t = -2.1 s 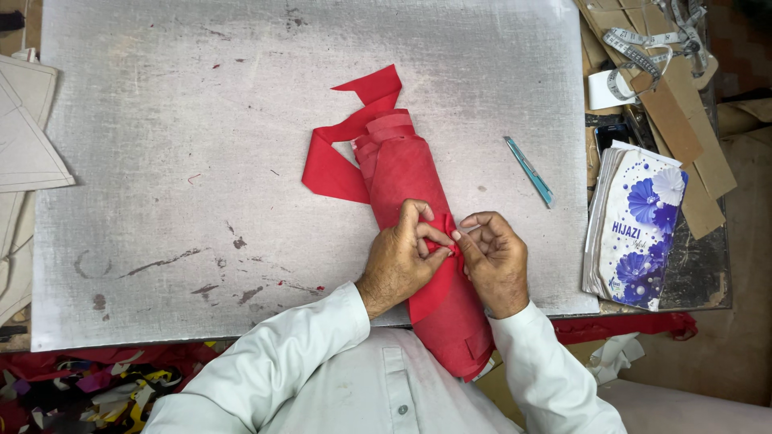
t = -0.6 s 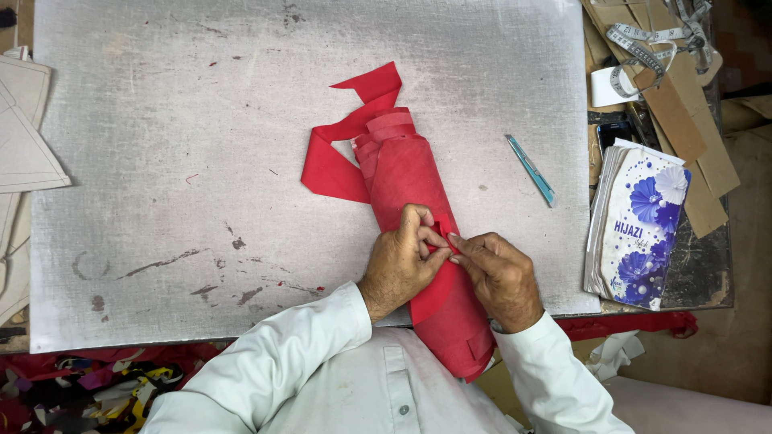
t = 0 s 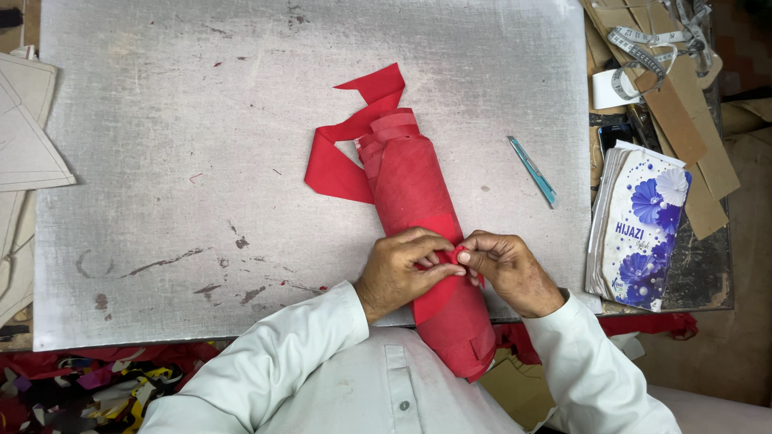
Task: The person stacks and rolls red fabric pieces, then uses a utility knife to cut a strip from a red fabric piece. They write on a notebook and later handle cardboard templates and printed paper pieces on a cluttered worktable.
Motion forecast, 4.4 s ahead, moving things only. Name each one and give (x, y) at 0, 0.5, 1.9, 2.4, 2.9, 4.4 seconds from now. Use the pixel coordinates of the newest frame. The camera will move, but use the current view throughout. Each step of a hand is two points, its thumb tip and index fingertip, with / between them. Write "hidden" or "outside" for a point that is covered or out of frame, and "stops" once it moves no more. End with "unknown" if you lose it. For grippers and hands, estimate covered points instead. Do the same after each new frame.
rolled red fabric bundle: (428, 241) (428, 241) outside outside hidden hidden
blue floral notebook: (641, 228) (641, 228) (641, 228) (641, 228) (641, 228) (665, 230)
left hand: (456, 272)/(449, 248) (429, 265)/(425, 261) unknown
right hand: (462, 255)/(453, 263) (480, 249)/(469, 247) outside outside unknown

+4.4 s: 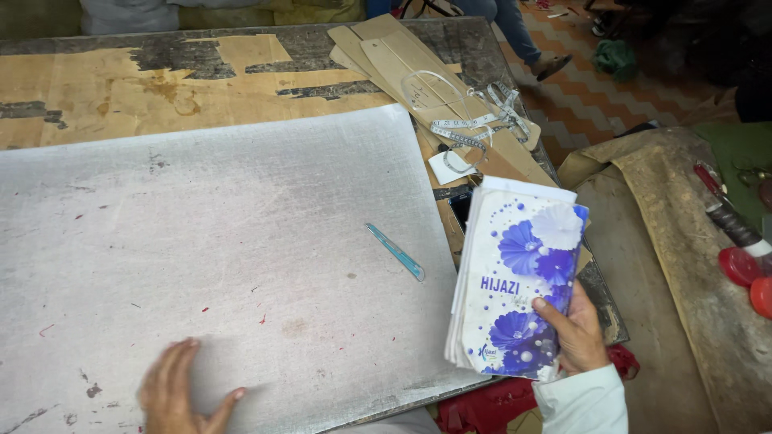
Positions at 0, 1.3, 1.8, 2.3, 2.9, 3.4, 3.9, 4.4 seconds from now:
blue floral notebook: (519, 280) (319, 312) (361, 297) (333, 305) (532, 267) hidden hidden hidden
left hand: (249, 388)/(204, 338) (318, 309)/(302, 272) (304, 308)/(299, 277) (278, 324)/(275, 288) (130, 385)/(121, 348) outside outside outside
right hand: (527, 302)/(532, 277) (356, 414)/(382, 321) (360, 395)/(375, 355) (334, 414)/(361, 344) (534, 339)/(529, 304) (330, 349)/(332, 307) outside outside

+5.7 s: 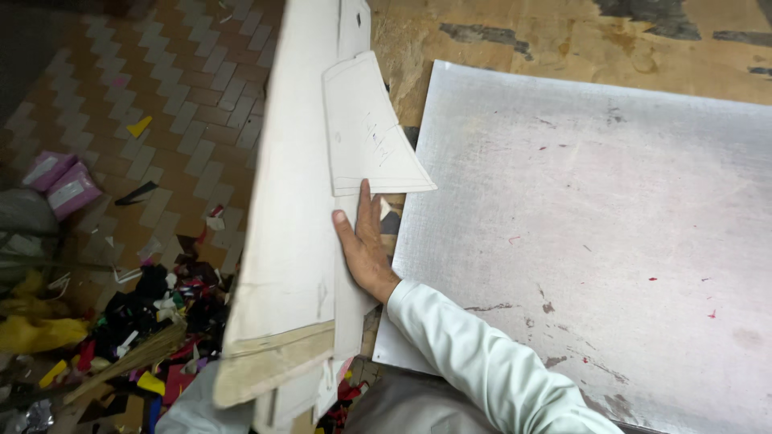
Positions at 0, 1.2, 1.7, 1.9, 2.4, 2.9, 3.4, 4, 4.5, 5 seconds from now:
stack of cardboard templates: (311, 211) (742, 229) (710, 232) (747, 237) outside stops
thin white tie string: outside outside outside outside (705, 363) (646, 321) (629, 323) (685, 345) (638, 406) outside
large sleeve template: hidden (663, 221) (648, 222) (684, 222) (715, 222) stops
left hand: (304, 275)/(286, 219) (626, 319)/(599, 278) (608, 320)/(580, 274) (647, 323)/(625, 274) (632, 339)/(637, 334) (555, 299)/(545, 287) (502, 297)/(496, 285) (515, 369)/(503, 363) (490, 399)/(485, 378) outside/(702, 420)
right hand: (335, 217)/(366, 187) outside outside outside outside/(763, 384) outside/(771, 373) outside outside (740, 356)/(732, 364) (703, 431)/(691, 422)

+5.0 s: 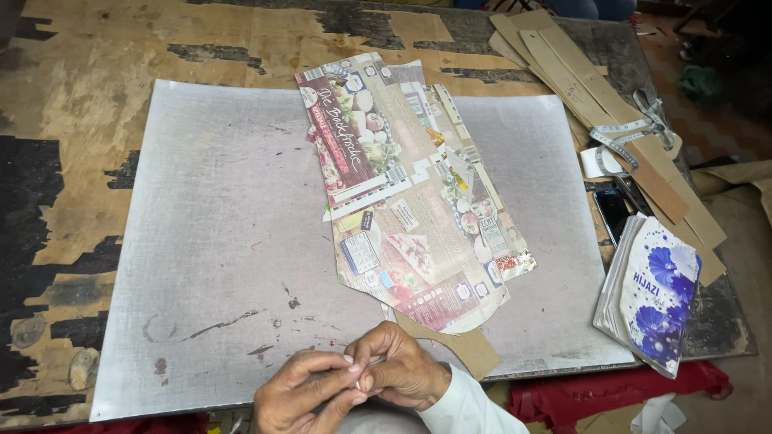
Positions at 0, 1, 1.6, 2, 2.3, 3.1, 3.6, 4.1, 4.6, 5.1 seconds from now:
thin white tie string: (361, 383) (361, 358) (385, 354) (387, 346) (381, 341) (320, 381) (300, 373) (311, 365) (307, 363) (266, 406)
large sleeve template: (396, 195) (396, 195) (396, 195) (396, 195) (396, 195) (404, 194) (281, 112) (324, 214) (332, 216) (348, 235)
left hand: (361, 390)/(355, 368) (361, 351)/(364, 331) (403, 285)/(408, 276) (405, 278)/(412, 265) (393, 284)/(394, 277) (296, 354)/(302, 350) (260, 334)/(265, 328) (302, 320)/(305, 317) (288, 321)/(293, 319) (264, 374)/(271, 372)
right hand: (364, 378)/(362, 373) (368, 336)/(367, 344) (415, 278)/(402, 283) (414, 270)/(405, 277) (400, 278)/(393, 286) (441, 191)/(459, 161) (354, 167)/(338, 164) (330, 408)/(315, 301) (367, 392)/(364, 313) (385, 365)/(359, 344)

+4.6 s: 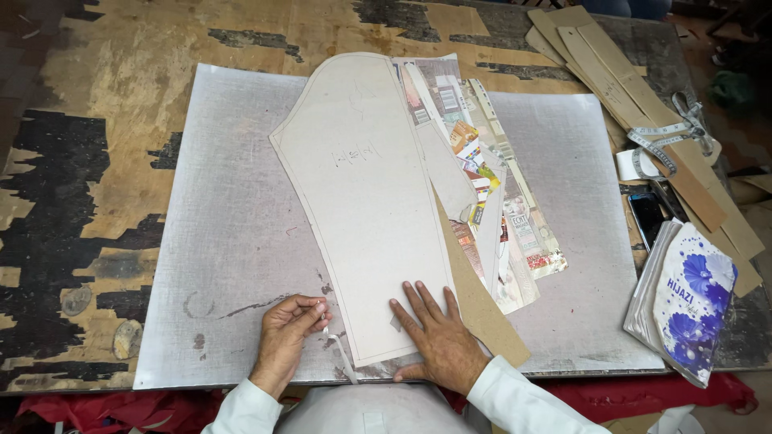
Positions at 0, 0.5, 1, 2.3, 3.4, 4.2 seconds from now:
thin white tie string: (340, 347) (299, 386) (353, 377) (379, 350) (361, 305) (361, 304)
large sleeve template: (368, 205) (383, 224) (297, 192) (311, 191) (306, 164) (306, 164)
long brown cardboard template: (476, 301) (476, 301) (476, 301) (476, 301) (478, 143) (681, 100)
left hand: (321, 305)/(326, 304) (296, 356)/(302, 353) (335, 325)/(328, 313) (233, 331)/(217, 317) (347, 285)/(351, 278) (354, 288)/(356, 283)
right hand: (397, 379)/(395, 302) (416, 354)/(392, 332) (361, 336)/(333, 311) (379, 294)/(379, 293) (537, 201)/(540, 188) (471, 159)/(462, 89)

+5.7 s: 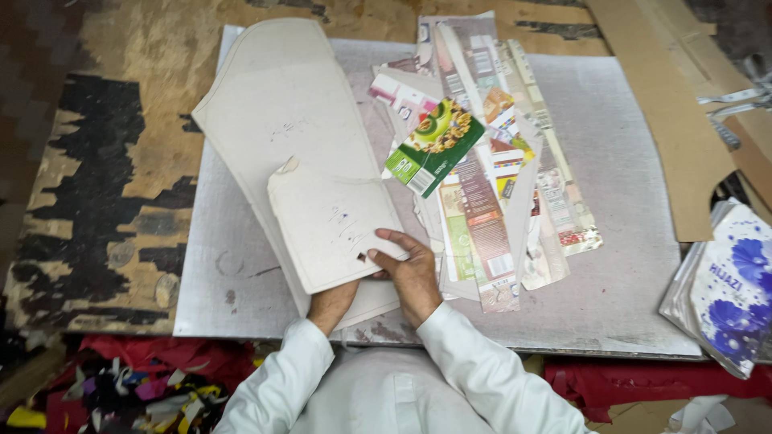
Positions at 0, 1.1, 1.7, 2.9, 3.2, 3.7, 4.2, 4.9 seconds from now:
thin white tie string: hidden hidden (355, 276) (352, 281) (353, 281) (356, 279) (358, 278) (375, 286)
small curved yoke template: (332, 225) (348, 224) (344, 230) (380, 238) stops
green-backed rectangular template: (435, 147) (435, 147) (435, 147) (394, 111) (339, 233) (348, 251) (341, 252) (341, 252)
long printed strip template: (482, 205) (482, 205) (482, 205) (482, 205) (482, 205) (482, 205) (482, 205) (479, 162)
left hand: (363, 259)/(356, 245) (360, 265)/(354, 256) (296, 271)/(284, 247) (359, 265)/(360, 253) (357, 265)/(342, 248) (326, 275)/(336, 259) (359, 281)/(360, 258) (374, 279)/(382, 264)
right hand: (370, 252)/(375, 232) (366, 257)/(367, 244) (374, 259)/(370, 252) (442, 161)/(428, 148) (371, 276)/(356, 260) (380, 288)/(361, 276) (386, 269)/(392, 254) (489, 245)/(481, 239)

